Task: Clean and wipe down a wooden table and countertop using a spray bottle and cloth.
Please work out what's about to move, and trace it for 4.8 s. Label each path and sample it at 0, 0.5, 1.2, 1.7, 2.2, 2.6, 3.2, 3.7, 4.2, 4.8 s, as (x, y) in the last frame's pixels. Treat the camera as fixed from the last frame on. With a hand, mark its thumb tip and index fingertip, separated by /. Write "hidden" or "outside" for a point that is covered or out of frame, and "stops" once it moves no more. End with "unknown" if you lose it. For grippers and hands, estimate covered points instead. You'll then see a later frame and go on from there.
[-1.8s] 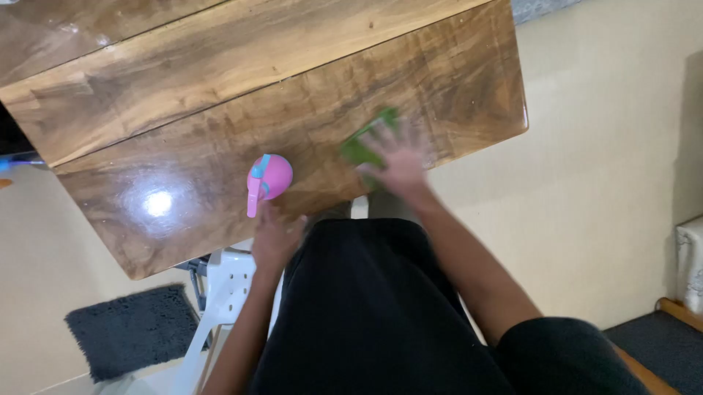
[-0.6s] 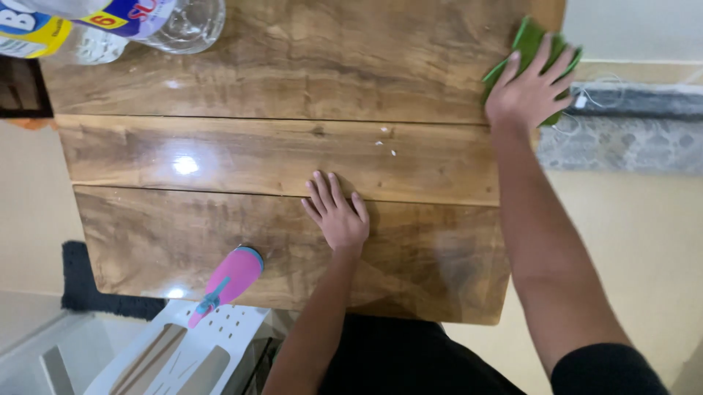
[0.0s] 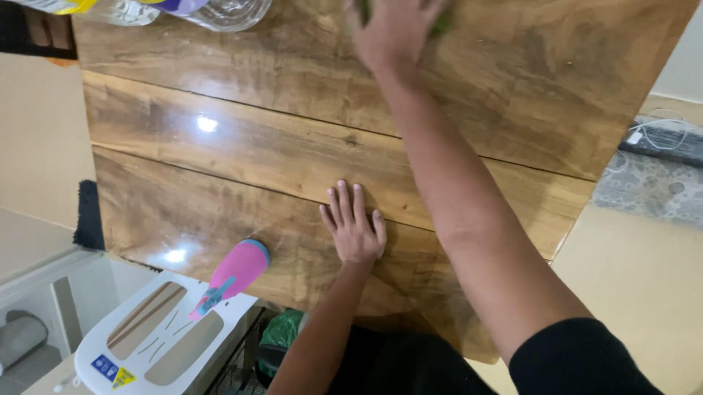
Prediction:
green cloth: (599, 65) (570, 62) (484, 340) (555, 118) (480, 258) (437, 339) (487, 78) (403, 160) (299, 360) (427, 340)
left hand: (376, 211)/(354, 185) (375, 212)/(354, 186) (377, 211)/(357, 187) (372, 210)/(351, 183) (373, 210)/(354, 183) (375, 210)/(356, 184) (365, 208)/(346, 181) (364, 212)/(348, 186) (242, 375)/(252, 363) (219, 314)/(175, 293)

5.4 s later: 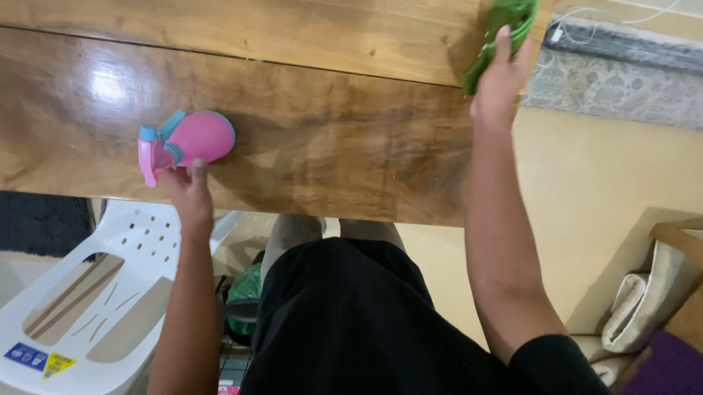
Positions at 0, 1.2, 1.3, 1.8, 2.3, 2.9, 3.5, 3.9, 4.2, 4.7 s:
green cloth: (501, 35) (452, 111) (454, 104) hidden hidden (529, 55) (488, 53) outside outside outside
pink spray bottle: (193, 140) (214, 140) (224, 134) (229, 131) (242, 136) (236, 126) (231, 122) (226, 126) (227, 125) (104, 138)
left hand: (205, 165)/(182, 149) (237, 151)/(209, 107) (245, 145)/(219, 104) (263, 143)/(209, 99) (246, 136)/(213, 104) (264, 141)/(213, 101) (256, 135)/(202, 98) (224, 126)/(198, 98) (233, 129)/(199, 101) (125, 150)/(73, 120)
right hand: (501, 39)/(510, 26) (426, 123)/(453, 103) (431, 117)/(457, 94) outside outside (495, 63)/(534, 47) (468, 71)/(498, 49) outside outside outside

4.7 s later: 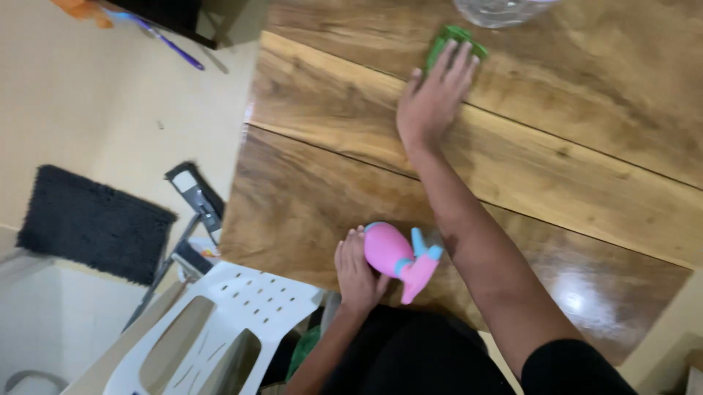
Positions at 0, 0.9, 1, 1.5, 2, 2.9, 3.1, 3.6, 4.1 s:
green cloth: (454, 50) (680, 212) (700, 243) (447, 140) (342, 205) (464, 269) (302, 233) (408, 281) (577, 279)
pink spray bottle: (394, 253) (333, 234) (336, 237) (343, 250) (309, 310) (309, 335) (215, 381) (268, 324) (280, 297)
left hand: (395, 260)/(364, 229) (360, 252)/(349, 242) (369, 248)/(345, 236) (358, 273)/(318, 252) (343, 327)/(327, 307) (361, 338)/(338, 316) (270, 367)/(236, 352) (315, 322)/(270, 313) (323, 294)/(285, 279)
right hand: (420, 66)/(459, 38) (648, 220)/(683, 206) (673, 249)/outside (418, 159)/(439, 135) (343, 230)/(332, 212) (437, 282)/(457, 267) (285, 261)/(288, 238) (412, 308)/(404, 291) (545, 265)/(590, 278)

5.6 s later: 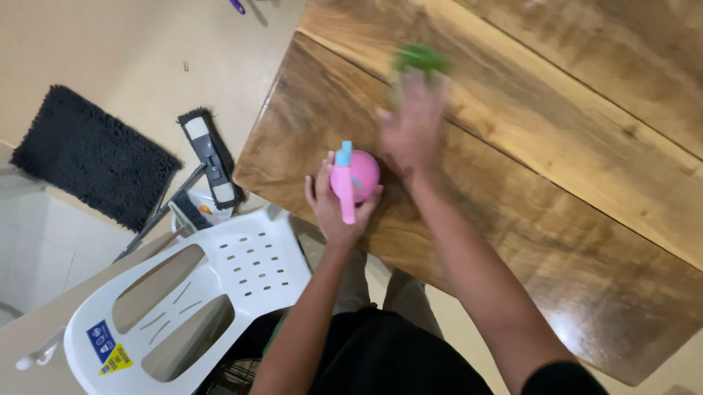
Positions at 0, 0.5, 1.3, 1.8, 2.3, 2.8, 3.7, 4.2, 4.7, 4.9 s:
green cloth: (418, 68) (473, 125) (527, 5) (453, 63) (676, 256) (346, 100) (560, 1) (641, 47) outside outside
pink spray bottle: (353, 178) (347, 178) (370, 183) (369, 182) (364, 165) (369, 194) (374, 194) (377, 202) (364, 200) (368, 201)
left hand: (380, 192)/(328, 166) (375, 189)/(323, 168) (365, 185)/(341, 157) (367, 189)/(344, 160) (389, 179)/(342, 151) (386, 208)/(362, 165) (396, 204)/(370, 163) (400, 207)/(376, 169) (399, 210)/(371, 164) (408, 211)/(372, 164)
right hand: (381, 113)/(405, 72) (450, 157)/(468, 125) (492, 28)/(520, 2) (442, 97)/(450, 67) (638, 249)/(686, 259) (352, 138)/(335, 111) (505, 29)/outside (601, 93)/(635, 44) outside outside

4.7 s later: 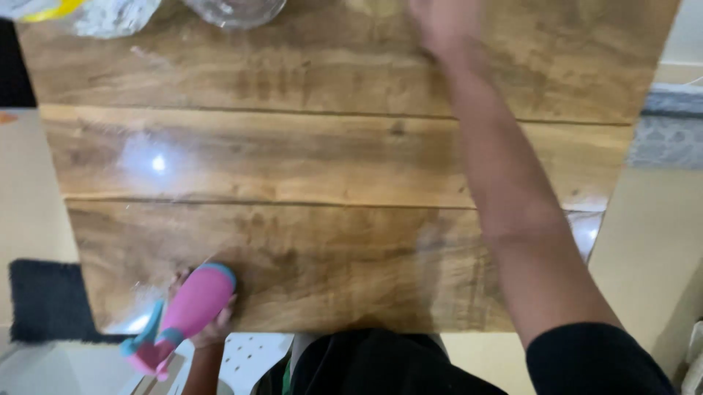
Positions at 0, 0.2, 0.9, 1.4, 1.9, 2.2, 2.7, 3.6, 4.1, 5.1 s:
green cloth: (540, 30) (620, 11) (497, 118) (139, 185) (537, 286) (275, 269) (568, 306) outside outside outside
pink spray bottle: (192, 308) (187, 313) (195, 303) (197, 305) (190, 281) (189, 305) (208, 331) outside outside outside
left hand: (237, 296)/(193, 270) (237, 298)/(187, 273) (236, 297)/(183, 275) (227, 303)/(176, 289) (231, 283)/(191, 276) (218, 316)/(158, 295) (232, 339)/(199, 312) outside outside outside
right hand: outside (616, 12)/outside (457, 135)/(494, 121) (151, 233)/(113, 211) (505, 295)/(541, 296) (258, 329)/(262, 306) (536, 321)/(567, 321) outside outside outside

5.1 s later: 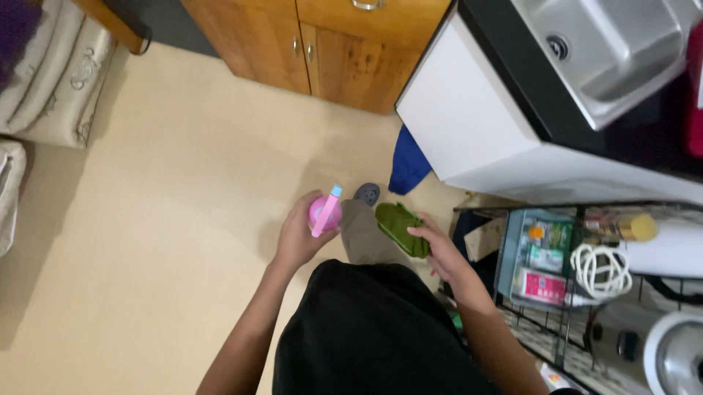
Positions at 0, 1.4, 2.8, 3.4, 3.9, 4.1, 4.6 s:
green cloth: (402, 228) outside outside outside outside outside outside
pink spray bottle: (325, 213) outside outside outside outside outside outside
left hand: (339, 229)/(318, 191) outside outside outside outside outside outside
right hand: (412, 229)/(412, 214) outside outside outside outside outside outside

